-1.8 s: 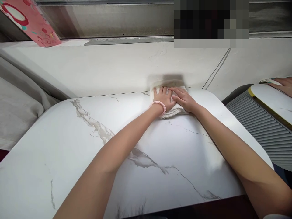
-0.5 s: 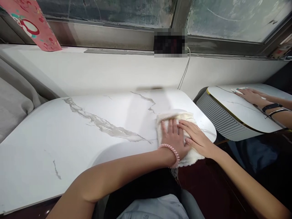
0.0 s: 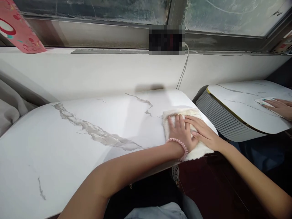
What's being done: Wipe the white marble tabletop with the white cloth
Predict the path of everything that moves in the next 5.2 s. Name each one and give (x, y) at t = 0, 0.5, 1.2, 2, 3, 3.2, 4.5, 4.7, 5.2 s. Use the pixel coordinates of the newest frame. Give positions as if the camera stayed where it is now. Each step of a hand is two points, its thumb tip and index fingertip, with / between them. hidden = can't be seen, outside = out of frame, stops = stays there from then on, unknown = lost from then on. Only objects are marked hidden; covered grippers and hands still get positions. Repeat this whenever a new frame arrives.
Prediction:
white cloth: (185, 133) (174, 106) (176, 98) (197, 128) (188, 115) (183, 107) (169, 102) (172, 110) (179, 134)
left hand: (196, 134)/(186, 120) (180, 104)/(174, 97) (180, 97)/(176, 91) (207, 129)/(199, 116) (197, 115)/(189, 105) (189, 106)/(184, 99) (174, 101)/(169, 95) (178, 109)/(172, 101) (186, 133)/(179, 120)
right hand: (191, 133)/(183, 121) (178, 102)/(172, 97) (178, 96)/(173, 91) (204, 129)/(196, 117) (193, 114)/(186, 106) (187, 105)/(181, 99) (171, 101)/(166, 96) (175, 108)/(169, 102) (181, 134)/(175, 122)

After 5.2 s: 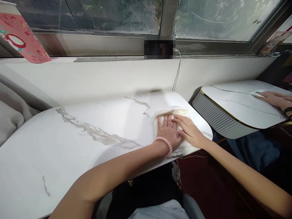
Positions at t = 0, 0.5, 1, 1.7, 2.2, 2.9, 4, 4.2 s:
white cloth: (174, 131) (150, 137) (144, 111) (139, 101) (130, 105) (128, 140) (110, 133) (110, 122)
left hand: (181, 130)/(174, 118) (157, 136)/(153, 123) (147, 109)/(146, 102) (140, 98)/(140, 95) (132, 104)/(132, 98) (136, 140)/(133, 125) (111, 136)/(113, 122) (110, 124)/(113, 112)
right hand: (176, 131)/(170, 120) (150, 137)/(146, 125) (144, 108)/(141, 103) (139, 97)/(136, 94) (130, 102)/(128, 98) (130, 142)/(126, 128) (104, 137)/(106, 124) (104, 123)/(105, 113)

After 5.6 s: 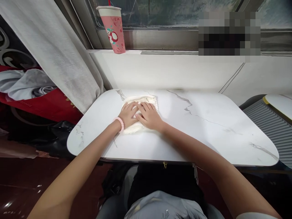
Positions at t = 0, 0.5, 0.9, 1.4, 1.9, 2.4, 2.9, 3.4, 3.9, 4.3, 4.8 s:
white cloth: (138, 114) (127, 138) (114, 132) (123, 105) (125, 96) (120, 96) (109, 103) (96, 124) (95, 139) (103, 133) (111, 103)
left hand: (140, 117)/(141, 107) (128, 140)/(132, 125) (113, 132)/(118, 119) (123, 107)/(127, 99) (124, 95)/(128, 90) (118, 96)/(122, 91) (108, 104)/(113, 97) (96, 125)/(101, 114) (95, 142)/(99, 125) (106, 135)/(110, 119) (112, 104)/(115, 97)
right hand: (136, 115)/(136, 106) (120, 142)/(124, 126) (105, 133)/(112, 118) (118, 104)/(122, 96) (121, 92)/(123, 87) (116, 93)/(118, 88) (103, 101)/(108, 95) (87, 124)/(94, 112) (85, 143)/(92, 126) (98, 135)/(103, 119) (106, 102)/(111, 94)

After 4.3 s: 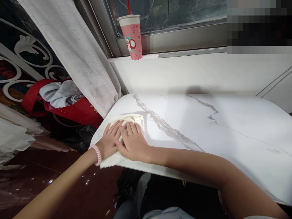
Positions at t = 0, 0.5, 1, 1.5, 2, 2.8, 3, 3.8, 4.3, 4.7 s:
white cloth: (121, 139) (128, 108) (134, 99) (141, 113) (143, 140) (153, 121) (157, 109) (160, 102) (166, 115) (170, 149)
left hand: (123, 140)/(127, 124) (128, 109)/(132, 101) (134, 99)/(135, 94) (141, 114)/(143, 106) (142, 141)/(145, 128) (155, 123)/(156, 112) (157, 110)/(160, 102) (161, 101)/(162, 94) (166, 116)/(167, 107) (173, 150)/(171, 132)
right hand: (116, 142)/(121, 126) (123, 108)/(128, 99) (132, 98)/(133, 92) (138, 112)/(139, 106) (137, 142)/(139, 129) (153, 115)/(150, 113) (156, 104)/(154, 103) (161, 97)/(159, 95) (166, 110)/(164, 105) (169, 145)/(165, 132)

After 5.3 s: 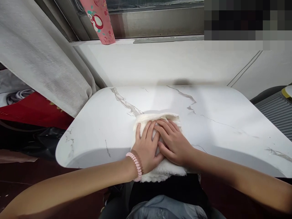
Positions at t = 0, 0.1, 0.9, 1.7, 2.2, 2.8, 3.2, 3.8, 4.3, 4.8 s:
white cloth: (159, 147) (159, 142) (165, 96) (174, 103) (179, 129) (194, 149) (194, 126) (187, 97) (192, 94) (205, 110)
left hand: (163, 147)/(162, 127) (164, 143)/(163, 124) (167, 95)/(168, 89) (178, 102)/(177, 95) (186, 128)/(181, 115) (208, 150)/(197, 129) (203, 124)/(195, 110) (194, 94)/(190, 89) (199, 91)/(196, 87) (215, 108)/(209, 100)
right hand: (158, 142)/(151, 129) (160, 137)/(153, 127) (166, 91)/(162, 88) (177, 97)/(171, 94) (183, 123)/(176, 115) (200, 145)/(190, 131) (198, 119)/(189, 112) (192, 92)/(185, 89) (198, 89)/(191, 87) (212, 103)/(203, 99)

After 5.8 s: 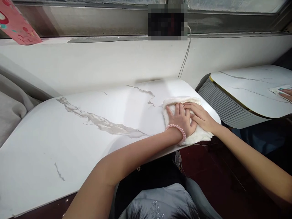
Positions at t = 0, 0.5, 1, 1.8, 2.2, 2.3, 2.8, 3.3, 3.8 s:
white cloth: (186, 121) (172, 102) (173, 88) (184, 94) (197, 109) (201, 114) (201, 120) (199, 120) (177, 102)
left hand: (193, 120)/(187, 109) (179, 98)/(174, 92) (178, 84)/(175, 81) (191, 91)/(185, 86) (207, 106)/(198, 98) (211, 112)/(201, 102) (214, 120)/(204, 109) (209, 120)/(202, 109) (182, 100)/(179, 92)
right hand: (188, 114)/(181, 109) (175, 95)/(170, 93) (176, 82)/(171, 81) (187, 91)/(180, 87) (202, 105)/(194, 99) (205, 110)/(197, 103) (207, 117)/(199, 110) (203, 116)/(196, 109) (179, 97)/(174, 94)

